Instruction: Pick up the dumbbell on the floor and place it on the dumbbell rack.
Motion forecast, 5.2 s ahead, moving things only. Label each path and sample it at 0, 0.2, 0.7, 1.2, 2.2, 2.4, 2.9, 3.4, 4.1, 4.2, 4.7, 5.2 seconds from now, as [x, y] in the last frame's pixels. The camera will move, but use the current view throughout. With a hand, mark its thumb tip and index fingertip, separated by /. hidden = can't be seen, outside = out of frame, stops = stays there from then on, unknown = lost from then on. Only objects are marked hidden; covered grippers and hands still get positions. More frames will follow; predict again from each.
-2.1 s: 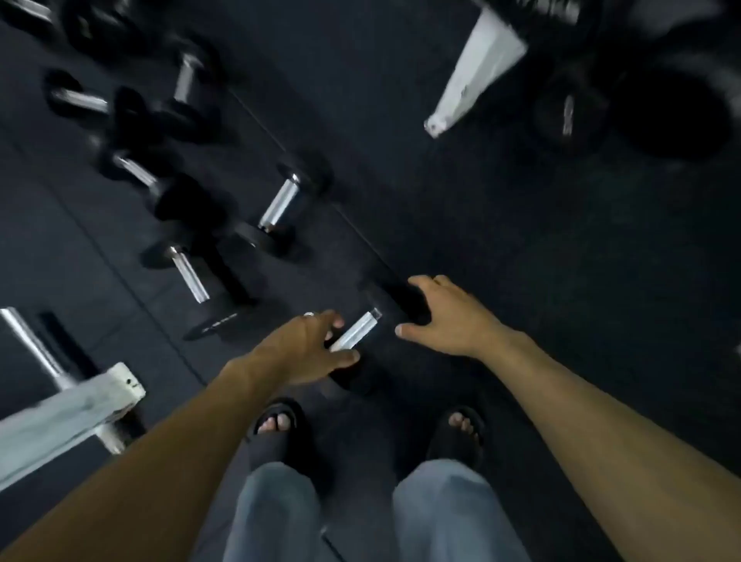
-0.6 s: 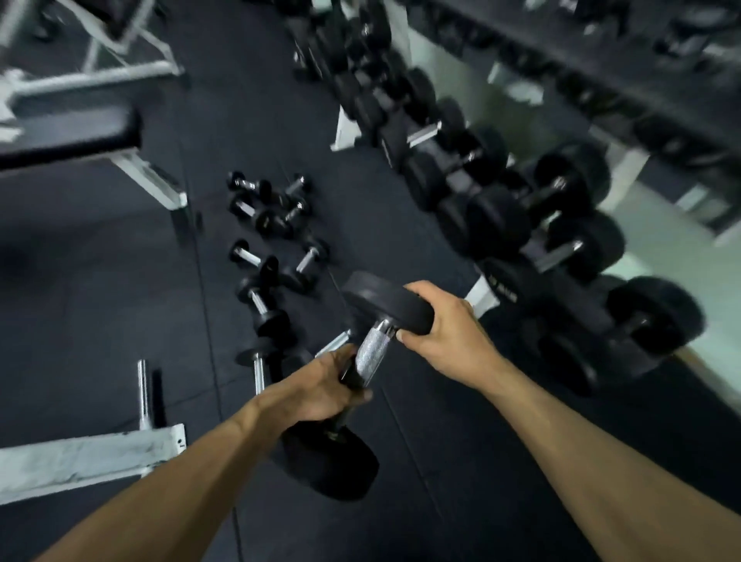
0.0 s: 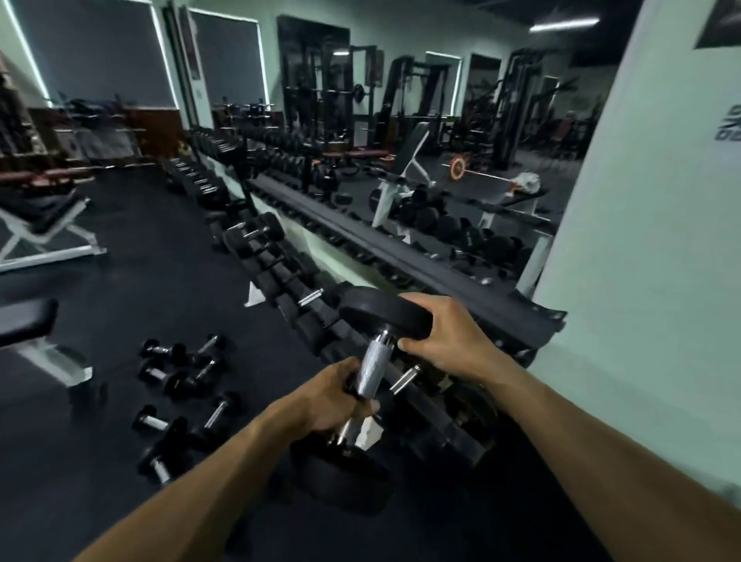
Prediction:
large black dumbbell with chrome handle: [365, 388] [454, 341] [524, 293] [518, 303] stops
large black dumbbell with chrome handle: [156, 559] [156, 559] [156, 559] [156, 559] [156, 559] [156, 559] [156, 559] [156, 559] [156, 559] [155, 557] [161, 558] [141, 494]
left hand: [376, 402]/[373, 378] [461, 361]/[453, 345] [533, 306]/[515, 302] [527, 309]/[517, 307] [474, 274]/[454, 261] [408, 275]/[387, 261] [197, 350]/[175, 335] [116, 435]/[97, 436] [157, 554]/[139, 557] [165, 561]/[147, 556] outside/[163, 546] [150, 509]/[143, 482]
right hand: [398, 345]/[385, 304] [478, 307]/[461, 278] [545, 272]/[535, 254] [538, 286]/[530, 269] [479, 246]/[476, 225] [415, 242]/[405, 219] [211, 289]/[195, 263] [131, 390]/[119, 376] [150, 534]/[145, 515] [151, 540]/[142, 523] [164, 529]/[152, 519] [147, 467]/[130, 457]

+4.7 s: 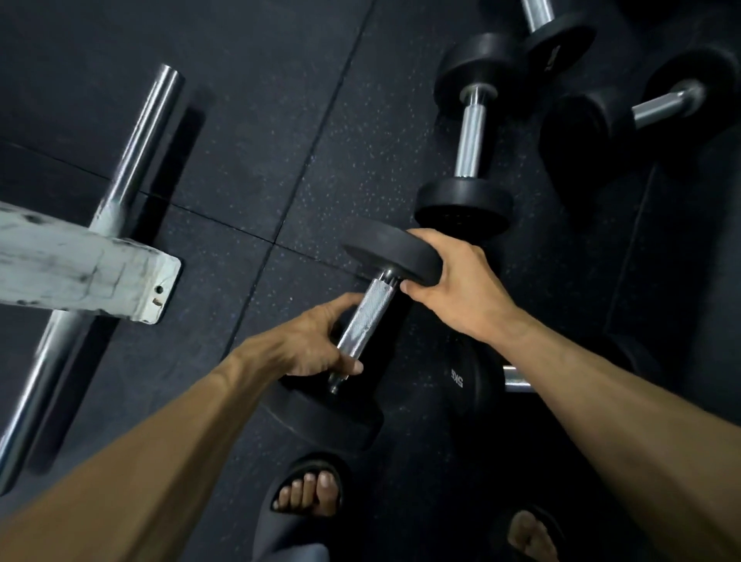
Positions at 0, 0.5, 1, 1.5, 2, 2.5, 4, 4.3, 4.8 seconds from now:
large black dumbbell with chrome handle: [362, 328] [505, 302] hidden hidden hidden hidden hidden hidden hidden
left hand: [356, 371]/[377, 299] [475, 423]/[539, 212] unknown
right hand: [401, 288]/[396, 237] [701, 158]/outside unknown

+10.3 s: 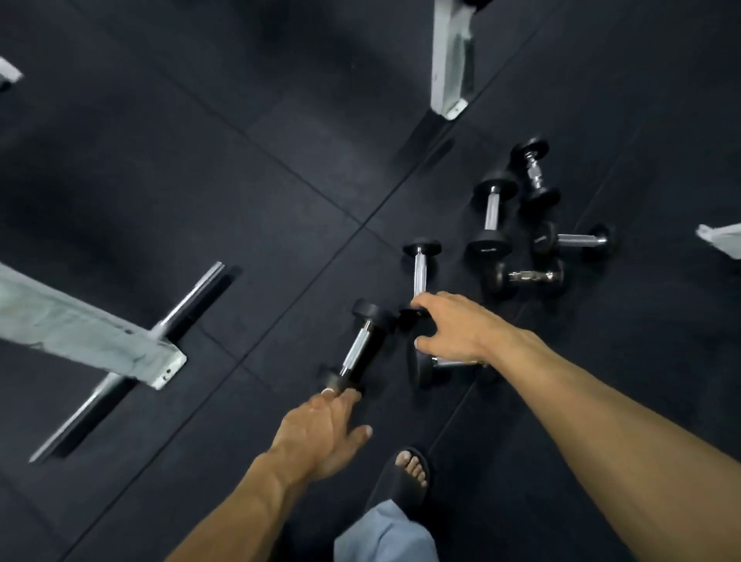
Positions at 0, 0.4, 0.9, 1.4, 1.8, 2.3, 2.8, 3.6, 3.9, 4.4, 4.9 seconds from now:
small black dumbbell with thick heads: [357, 350] [357, 350] [357, 347] [376, 339] [515, 225] hidden hidden hidden hidden hidden hidden
left hand: [372, 421]/[360, 386] [353, 367]/[347, 353] [358, 372]/[353, 357] [370, 369]/[367, 347] [475, 286]/[479, 240] unknown
right hand: [419, 339]/[411, 299] [375, 324]/[375, 294] [362, 323]/[365, 301] [391, 311]/[395, 287] [582, 162]/[613, 93] unknown

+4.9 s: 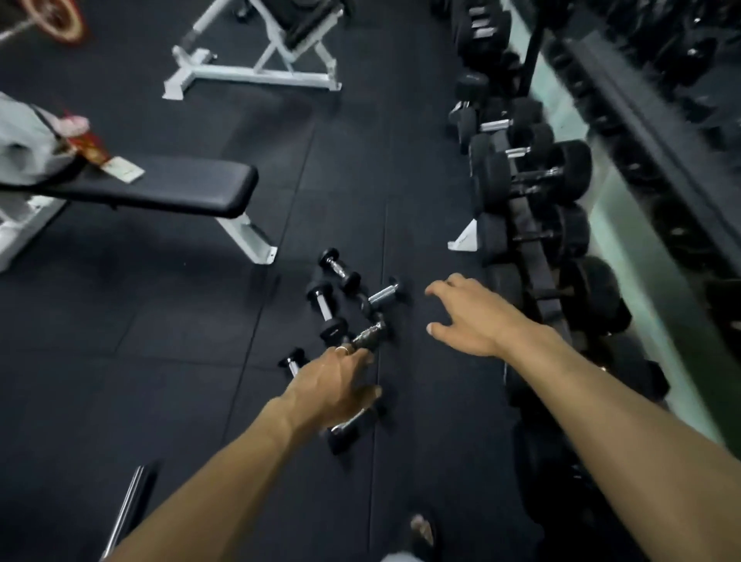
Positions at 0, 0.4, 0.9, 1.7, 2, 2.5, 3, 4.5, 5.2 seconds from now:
small black dumbbell with thick heads: [351, 422] [351, 422] [351, 417] [359, 414] [364, 378] [391, 286] [612, 227] outside hidden
left hand: [379, 385]/[370, 355] [356, 394]/[349, 379] [348, 427]/[343, 404] [349, 423]/[347, 416] [352, 392]/[351, 384] [379, 314]/[372, 295] [591, 267]/[582, 242] outside [470, 254]/[462, 240]
right hand: [426, 324]/[426, 290] [379, 371]/[380, 349] [362, 399]/[370, 380] [366, 393]/[368, 377] [372, 357]/[373, 338] [405, 259]/[407, 225] [677, 185]/[695, 137] outside [502, 205]/[501, 178]

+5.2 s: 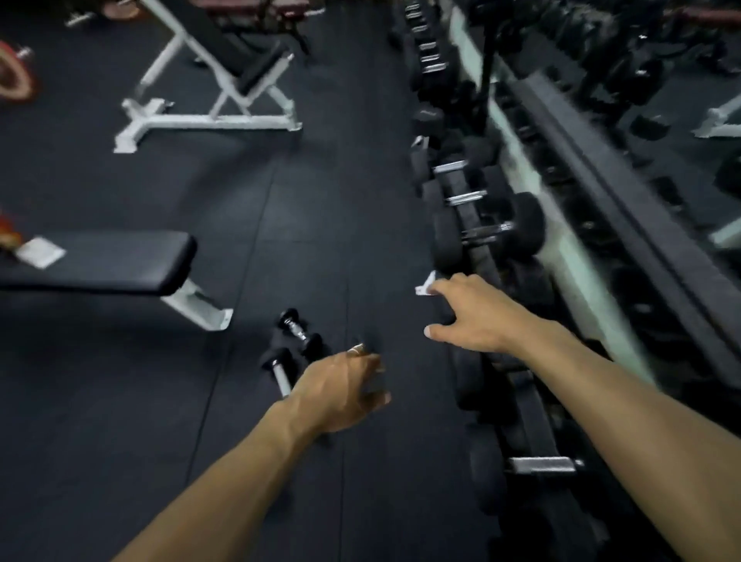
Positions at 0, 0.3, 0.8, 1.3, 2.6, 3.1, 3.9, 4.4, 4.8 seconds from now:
small black dumbbell with thin heads: [254, 470] [254, 470] [254, 470] [254, 470] [219, 398] [185, 240] [624, 167] [739, 265] [723, 279]
left hand: [390, 390]/[385, 363] [221, 442]/[222, 427] [215, 462]/[211, 458] [254, 479]/[242, 478] [230, 427]/[222, 397] [187, 292]/[195, 248] [585, 231]/[603, 188] [705, 303]/[716, 270] [699, 308]/[701, 283]
right hand: [422, 329]/[424, 285] [262, 377]/[265, 339] [226, 417]/[221, 394] [239, 446]/[234, 430] [218, 369]/[217, 365] [200, 201]/[210, 193] [672, 126]/[689, 122] outside outside

